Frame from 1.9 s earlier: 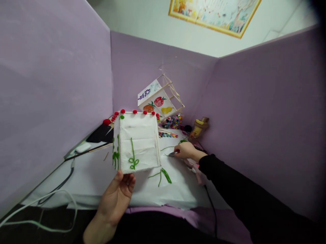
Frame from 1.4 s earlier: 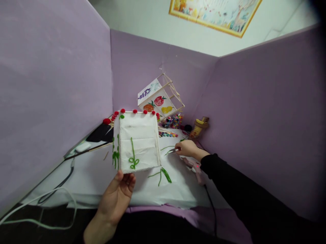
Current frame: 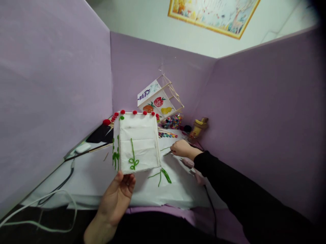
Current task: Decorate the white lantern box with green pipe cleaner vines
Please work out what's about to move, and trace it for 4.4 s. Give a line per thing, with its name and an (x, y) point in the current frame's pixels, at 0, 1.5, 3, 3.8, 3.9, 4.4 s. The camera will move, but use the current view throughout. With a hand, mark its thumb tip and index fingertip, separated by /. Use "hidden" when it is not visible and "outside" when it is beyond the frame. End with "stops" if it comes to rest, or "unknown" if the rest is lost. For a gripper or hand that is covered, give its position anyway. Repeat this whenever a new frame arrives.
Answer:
white lantern box with red pom-poms: (138, 143) (135, 138) stops
red-handled thread snips: (169, 153) (162, 167) (168, 170) (170, 171) stops
left hand: (123, 175)/(123, 172) (130, 165)/(130, 166) (131, 164)/(131, 166) (133, 166)/(132, 167) stops
right hand: (174, 152)/(174, 152) (162, 175)/(161, 176) (171, 161)/(167, 159) (176, 160)/(170, 153) (169, 165)/(165, 163) (143, 190)/(143, 194)

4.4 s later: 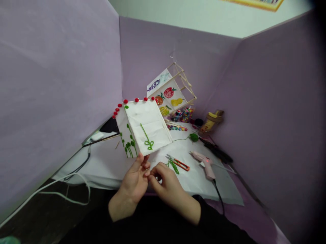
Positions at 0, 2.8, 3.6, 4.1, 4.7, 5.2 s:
white lantern box with red pom-poms: (143, 127) (143, 128) (146, 129) (148, 132) stops
pink hot glue gun: (205, 163) (205, 163) (207, 150) (186, 152) (174, 155) (173, 154)
short green pipe cleaner piece: hidden (144, 119) (146, 120) (151, 122) stops
left hand: (143, 153)/(143, 155) (133, 158)/(136, 149) (136, 157)/(137, 152) (140, 159)/(140, 156) stops

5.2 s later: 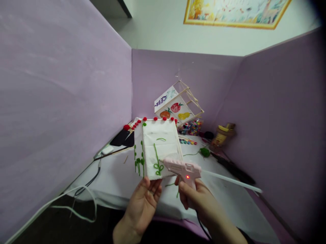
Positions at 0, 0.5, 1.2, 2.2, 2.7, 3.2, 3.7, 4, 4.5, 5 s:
pink hot glue gun: (184, 171) (184, 171) (186, 171) (186, 173) (183, 181) (230, 168) (215, 175) (215, 182) hidden hidden
short green pipe cleaner piece: (161, 139) (161, 139) (161, 140) (161, 139) (162, 140) (162, 139) (161, 139) (163, 141) (164, 141) (163, 158)
right hand: (178, 181)/(176, 184) (177, 180)/(176, 185) (177, 180)/(177, 186) (177, 182)/(178, 190) (177, 190)/(176, 188) (223, 178)/(219, 190) (214, 175)/(218, 186) (217, 180)/(217, 180) (166, 140)/(165, 137) (167, 155)/(165, 158)

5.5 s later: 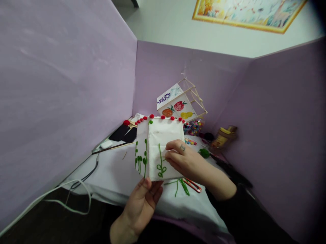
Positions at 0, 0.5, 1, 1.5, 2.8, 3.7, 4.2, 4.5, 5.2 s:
right hand: (168, 158)/(165, 160) (169, 155)/(166, 156) (173, 161)/(165, 164) (173, 160)/(164, 164) (175, 157)/(173, 158) (168, 161)/(167, 164) (168, 162)/(167, 164) (173, 162)/(169, 162) (172, 157)/(165, 159)

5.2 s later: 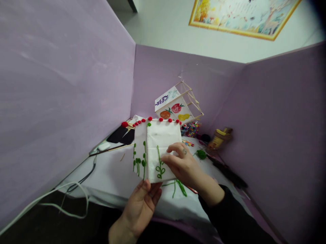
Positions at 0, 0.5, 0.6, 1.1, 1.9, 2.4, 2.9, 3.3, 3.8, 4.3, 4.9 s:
red-handled thread snips: hidden hidden hidden hidden (184, 178) (205, 173) (177, 173) stops
right hand: (169, 159)/(162, 161) (166, 161)/(164, 164) (166, 161)/(164, 164) (171, 163)/(167, 163) (188, 183)/(187, 183) (209, 173)/(205, 167) (178, 174)/(180, 181) (177, 173)/(180, 181) stops

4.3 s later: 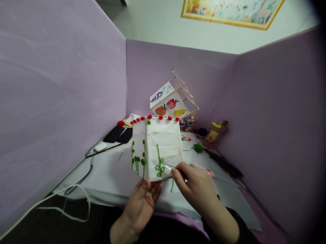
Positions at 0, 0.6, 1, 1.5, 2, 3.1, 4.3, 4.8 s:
red-handled thread snips: (173, 169) (173, 167) (173, 169) (174, 168) (172, 170) (182, 185) (186, 186) (178, 189)
right hand: (173, 169)/(176, 176) (171, 167)/(176, 175) (173, 169)/(176, 176) (174, 169)/(175, 174) (171, 170)/(174, 176) (177, 178)/(166, 167) (177, 174)/(171, 172) (174, 176)/(167, 175)

